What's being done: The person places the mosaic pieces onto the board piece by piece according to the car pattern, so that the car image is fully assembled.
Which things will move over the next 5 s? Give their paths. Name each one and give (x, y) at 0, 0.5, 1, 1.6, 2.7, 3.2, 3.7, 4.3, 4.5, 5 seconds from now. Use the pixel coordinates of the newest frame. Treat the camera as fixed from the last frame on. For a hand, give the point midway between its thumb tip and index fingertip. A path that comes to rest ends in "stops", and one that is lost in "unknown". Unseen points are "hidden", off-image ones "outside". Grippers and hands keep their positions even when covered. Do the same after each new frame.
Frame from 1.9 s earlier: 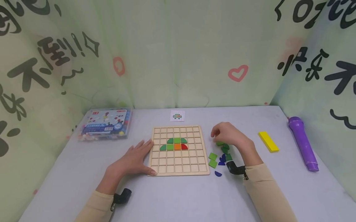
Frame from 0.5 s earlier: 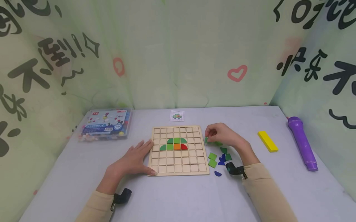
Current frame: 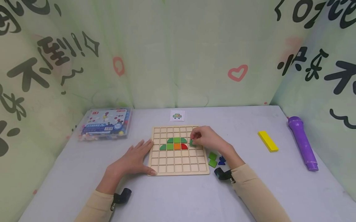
dark green quarter-circle tile: (224, 150) (224, 150) (224, 150) (224, 150) (219, 145) (196, 143) (179, 149) (165, 152) stops
right hand: (197, 141) (195, 144) (195, 146) (210, 141) (223, 143) (201, 141) (181, 144) (168, 149) stops

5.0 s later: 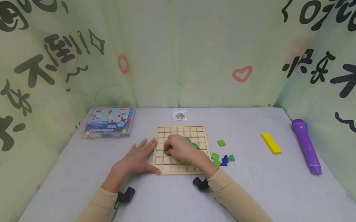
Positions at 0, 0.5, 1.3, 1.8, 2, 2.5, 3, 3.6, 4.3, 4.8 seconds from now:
light green square tile: (221, 143) (221, 143) (221, 143) (221, 143) (221, 143) (219, 141) (198, 143) (175, 152) stops
right hand: (171, 151) (175, 150) (208, 142) (222, 141) (224, 142) (223, 140) (203, 141) (181, 149) (182, 151) (201, 150)

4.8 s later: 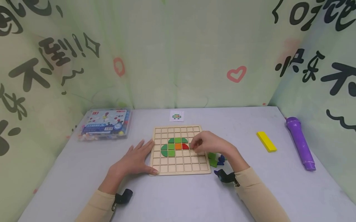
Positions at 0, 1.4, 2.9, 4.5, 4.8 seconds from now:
light green square tile: (211, 156) (209, 152) (179, 153) stops
right hand: (198, 150) (214, 149) (190, 150) (217, 163) (217, 157)

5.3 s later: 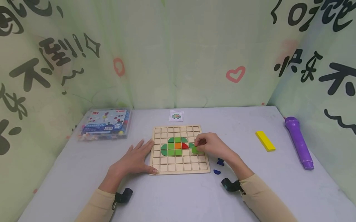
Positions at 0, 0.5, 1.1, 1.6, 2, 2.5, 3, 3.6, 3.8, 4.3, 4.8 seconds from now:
light green square tile: (195, 150) (186, 152) stops
dark green quarter-circle tile: (227, 157) (227, 157) (227, 157) (227, 157) (227, 157) (225, 153) (212, 145) (194, 151) stops
right hand: (201, 148) (191, 149) (204, 147) (224, 150) (230, 156) (230, 151) (217, 143) (199, 150) (199, 153) (197, 151) (201, 149)

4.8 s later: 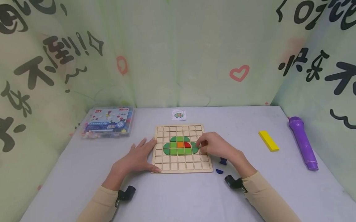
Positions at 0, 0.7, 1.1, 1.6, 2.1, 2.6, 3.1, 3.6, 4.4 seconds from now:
blue semicircle tile: hidden (225, 156) (223, 154) (210, 152) (191, 158) stops
right hand: (203, 148) (228, 154) (228, 153) (213, 149) (194, 155) (193, 156) (212, 154) (223, 163) (222, 160)

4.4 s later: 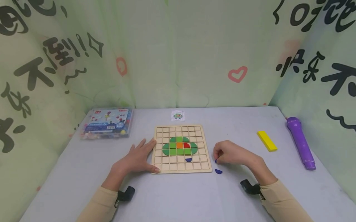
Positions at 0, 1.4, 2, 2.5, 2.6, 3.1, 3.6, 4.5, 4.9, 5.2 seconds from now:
blue semicircle tile: (216, 162) (188, 157) stops
blue semicircle tile: (221, 159) (221, 159) (221, 159) (220, 158) (220, 159) (215, 158) (197, 153) (173, 159) stops
right hand: (221, 160) (194, 155) (214, 153) (225, 158) (225, 158) (221, 157) (203, 153) (179, 159) (180, 158) (190, 157)

